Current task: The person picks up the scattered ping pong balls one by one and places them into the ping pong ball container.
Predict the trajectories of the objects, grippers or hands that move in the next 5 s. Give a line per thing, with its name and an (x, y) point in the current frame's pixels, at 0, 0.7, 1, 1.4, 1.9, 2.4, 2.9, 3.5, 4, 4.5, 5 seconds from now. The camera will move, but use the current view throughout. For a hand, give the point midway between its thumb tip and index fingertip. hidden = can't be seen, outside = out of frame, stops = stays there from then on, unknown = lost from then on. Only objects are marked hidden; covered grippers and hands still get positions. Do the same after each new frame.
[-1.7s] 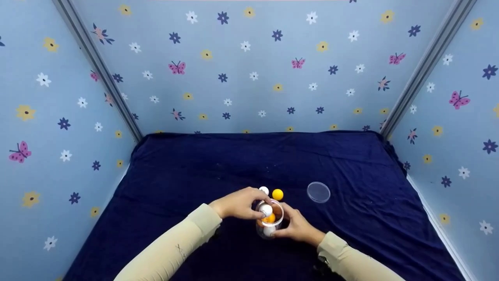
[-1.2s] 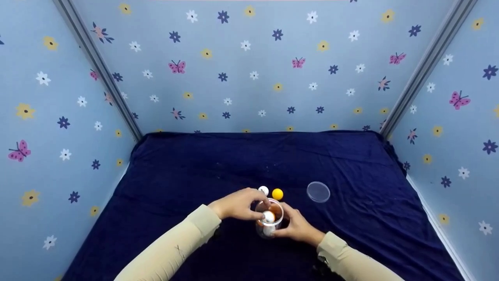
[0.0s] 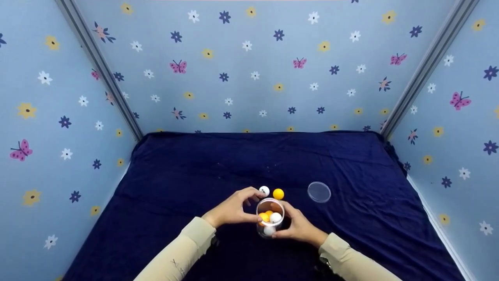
orange ping pong ball: (278, 194) (278, 194) (278, 194) (278, 194) (278, 194) (278, 194) (278, 194) (278, 193) (278, 192) (282, 187) (285, 183)
left hand: (258, 204) (259, 210) (261, 210) stops
right hand: (265, 215) (279, 202) (283, 195) (285, 190) (282, 188) (278, 188) (275, 190) (272, 191) (272, 190) (276, 184) (279, 180)

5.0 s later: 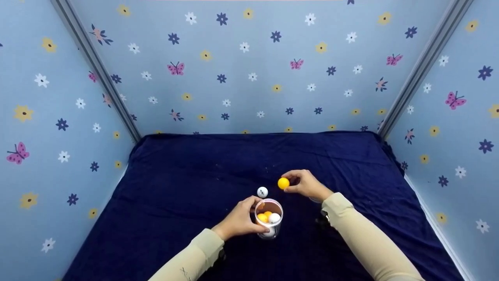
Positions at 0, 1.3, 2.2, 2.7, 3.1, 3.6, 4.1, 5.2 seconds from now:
orange ping pong ball: (283, 183) (280, 187) (279, 200) (277, 206) (275, 210) (275, 212) (275, 213) (269, 220)
right hand: (277, 181) (274, 185) (273, 197) (272, 203) (270, 207) (269, 209) (270, 209) (275, 203)

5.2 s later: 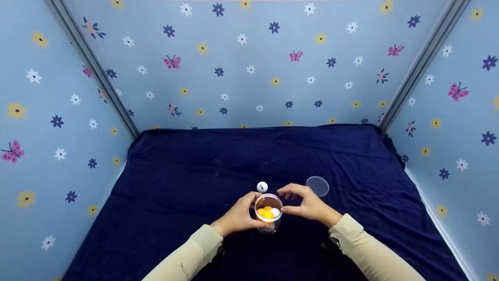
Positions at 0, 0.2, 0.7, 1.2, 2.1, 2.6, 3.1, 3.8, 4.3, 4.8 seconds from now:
white ping pong ball with black logo: (262, 187) (262, 187) (262, 187) (262, 187) (262, 187) (262, 187) (261, 184) (257, 175) (255, 173) (252, 175)
left hand: (262, 208) (260, 207) (249, 197) (248, 182) (254, 179) (259, 184) (257, 182) (253, 173) stops
right hand: (274, 198) (275, 200) (275, 210) (268, 212) (268, 212) (268, 213) (268, 213) (268, 213) (268, 213) (264, 211)

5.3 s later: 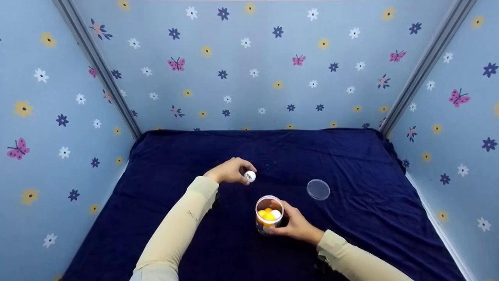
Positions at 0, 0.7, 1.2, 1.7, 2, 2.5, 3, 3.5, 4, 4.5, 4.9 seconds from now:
white ping pong ball with black logo: (249, 176) (248, 176) (250, 175) (251, 177) (251, 178) (253, 182) (255, 184) (257, 188) (261, 193) (264, 199) (266, 203)
left hand: (247, 175) (246, 174) (248, 174) (248, 175) (248, 177) (250, 180) (252, 182) (255, 186) (259, 192) (261, 197) (264, 201)

